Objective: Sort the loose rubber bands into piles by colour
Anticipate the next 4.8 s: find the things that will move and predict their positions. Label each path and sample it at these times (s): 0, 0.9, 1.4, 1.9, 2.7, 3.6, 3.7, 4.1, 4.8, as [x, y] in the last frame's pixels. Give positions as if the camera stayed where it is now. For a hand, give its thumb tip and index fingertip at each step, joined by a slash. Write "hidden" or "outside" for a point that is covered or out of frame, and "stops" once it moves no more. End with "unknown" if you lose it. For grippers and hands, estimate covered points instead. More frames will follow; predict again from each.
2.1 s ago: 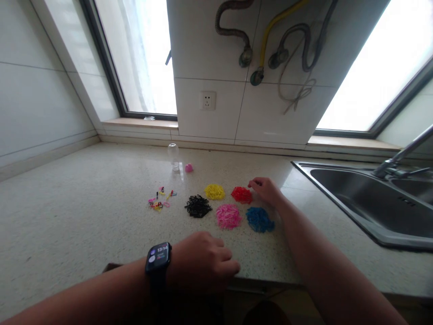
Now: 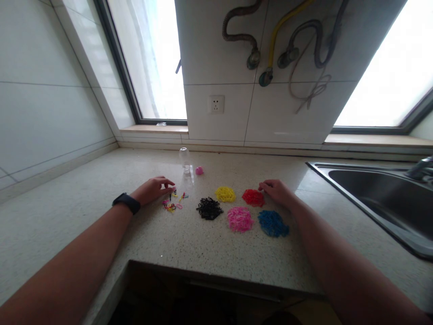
pink rubber band: [175, 190] [192, 183] [218, 199] [232, 213] [237, 218] [232, 220] hidden hidden hidden
left hand: [174, 189]/[174, 187] [192, 182]/[190, 185] [219, 196]/[216, 200] [230, 212]/[225, 212] [234, 225]/[234, 222] [232, 226]/[231, 226] [233, 224]/[231, 224] [235, 212]/[238, 211] [171, 175]/[171, 176]

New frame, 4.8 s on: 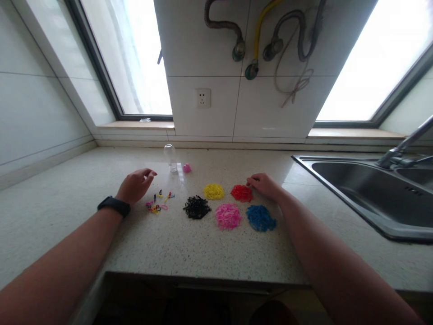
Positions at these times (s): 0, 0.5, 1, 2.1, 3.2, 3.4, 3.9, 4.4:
black rubber band: [154, 207] [154, 207] [154, 207] [153, 204] [222, 169] [222, 170] [220, 174] [218, 177]
right hand: [248, 180]/[248, 186] [248, 180]/[248, 185] [212, 178]/[209, 178] [158, 199]/[159, 202] [224, 172]/[220, 178] [226, 172]/[220, 178] [226, 173]/[221, 179] [217, 181]/[217, 182]

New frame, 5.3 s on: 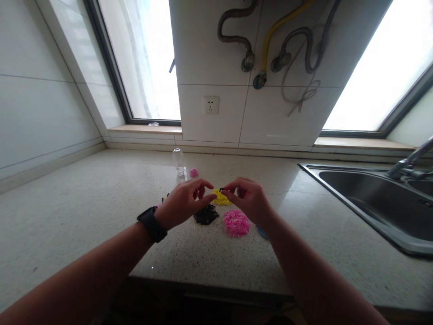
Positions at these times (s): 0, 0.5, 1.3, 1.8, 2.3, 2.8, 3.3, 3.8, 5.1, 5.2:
black rubber band: [222, 190] [218, 186] [218, 194] [212, 206] hidden hidden hidden hidden hidden hidden
yellow rubber band: [170, 201] [170, 201] [170, 201] [170, 201] [170, 201] [170, 201] [170, 201] [169, 200] [187, 182] [193, 179]
left hand: [215, 195]/[211, 189] [214, 189]/[214, 192] [219, 194]/[218, 200] [205, 183]/[208, 189] [202, 183]/[204, 189] [179, 173]/[182, 177] [165, 198]/[166, 196] [166, 199]/[169, 198] [187, 183]/[186, 183] [190, 182]/[190, 181]
right hand: [223, 193]/[224, 191] [226, 188]/[225, 191] [219, 197]/[220, 197] [217, 205]/[216, 205] [217, 208]/[214, 209] [238, 188]/[235, 188] [252, 181]/[250, 181] [252, 181]/[250, 182] [249, 181]/[247, 181] [249, 180]/[246, 180]

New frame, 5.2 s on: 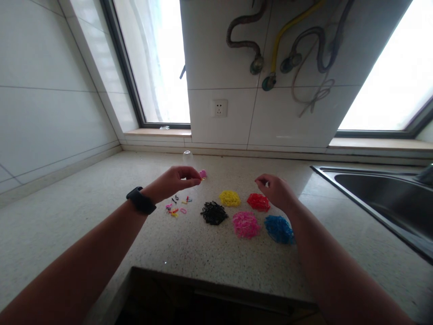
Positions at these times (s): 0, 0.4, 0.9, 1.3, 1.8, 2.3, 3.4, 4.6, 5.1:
yellow rubber band: [202, 181] [222, 192] [229, 205] stops
left hand: [201, 183]/[200, 182] [222, 192]/[222, 193] [228, 204]/[229, 206] [228, 205]/[229, 208] [229, 207]/[228, 211] [226, 203]/[226, 209] [226, 203]/[221, 208] [227, 207]/[224, 206] [228, 206]/[225, 207]
right hand: [258, 182]/[255, 183] [251, 182]/[248, 182] [238, 194]/[236, 194] [232, 203]/[230, 202] [232, 200]/[232, 202] [232, 200]/[234, 204] [231, 203]/[234, 205] [230, 210]/[236, 212] [231, 211]/[233, 209]

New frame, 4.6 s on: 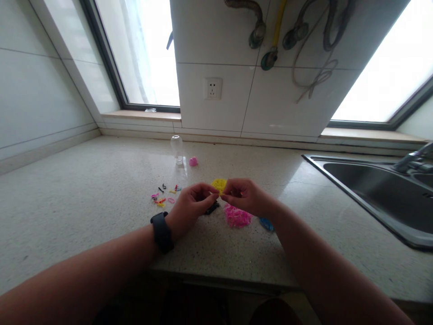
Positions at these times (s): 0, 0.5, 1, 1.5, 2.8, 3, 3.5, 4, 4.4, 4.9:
yellow rubber band: [221, 194] [221, 194] [222, 187] [237, 171] [228, 182] hidden hidden hidden hidden hidden
left hand: [219, 196]/[216, 195] [221, 195]/[217, 196] [220, 194]/[218, 191] [220, 195]/[219, 198] [226, 210]/[225, 214] [228, 220]/[226, 223] [224, 229]/[224, 232] [170, 175]/[171, 176] [158, 188]/[158, 186] [161, 187]/[161, 187]
right hand: [222, 199]/[228, 201] [223, 200]/[225, 198] [224, 186]/[225, 187] [236, 170]/[232, 175] [232, 183]/[226, 180] [235, 188]/[223, 184] [256, 173]/[245, 171] [267, 171]/[260, 171] stops

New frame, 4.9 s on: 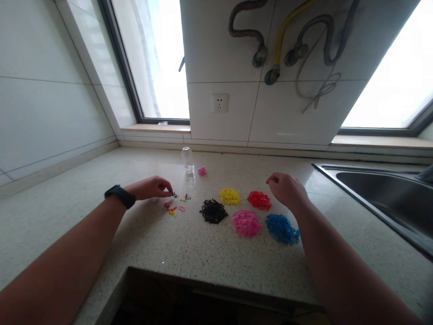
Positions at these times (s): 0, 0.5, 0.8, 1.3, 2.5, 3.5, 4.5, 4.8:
black rubber band: [173, 194] [213, 201] [227, 204] [229, 203] [228, 204] [230, 207] [229, 205] [232, 208]
left hand: [173, 196]/[172, 196] [212, 204]/[210, 204] [227, 207]/[224, 208] [229, 204]/[226, 206] [227, 202]/[224, 207] [230, 210]/[227, 208] [230, 209]/[226, 211] [232, 215]/[228, 215]
right hand: [273, 182]/[267, 183] [263, 184]/[258, 183] [249, 190]/[242, 187] [230, 203]/[229, 203] [230, 206]/[230, 206] [229, 209]/[228, 209] [230, 206]/[231, 208] [231, 205]/[232, 206]

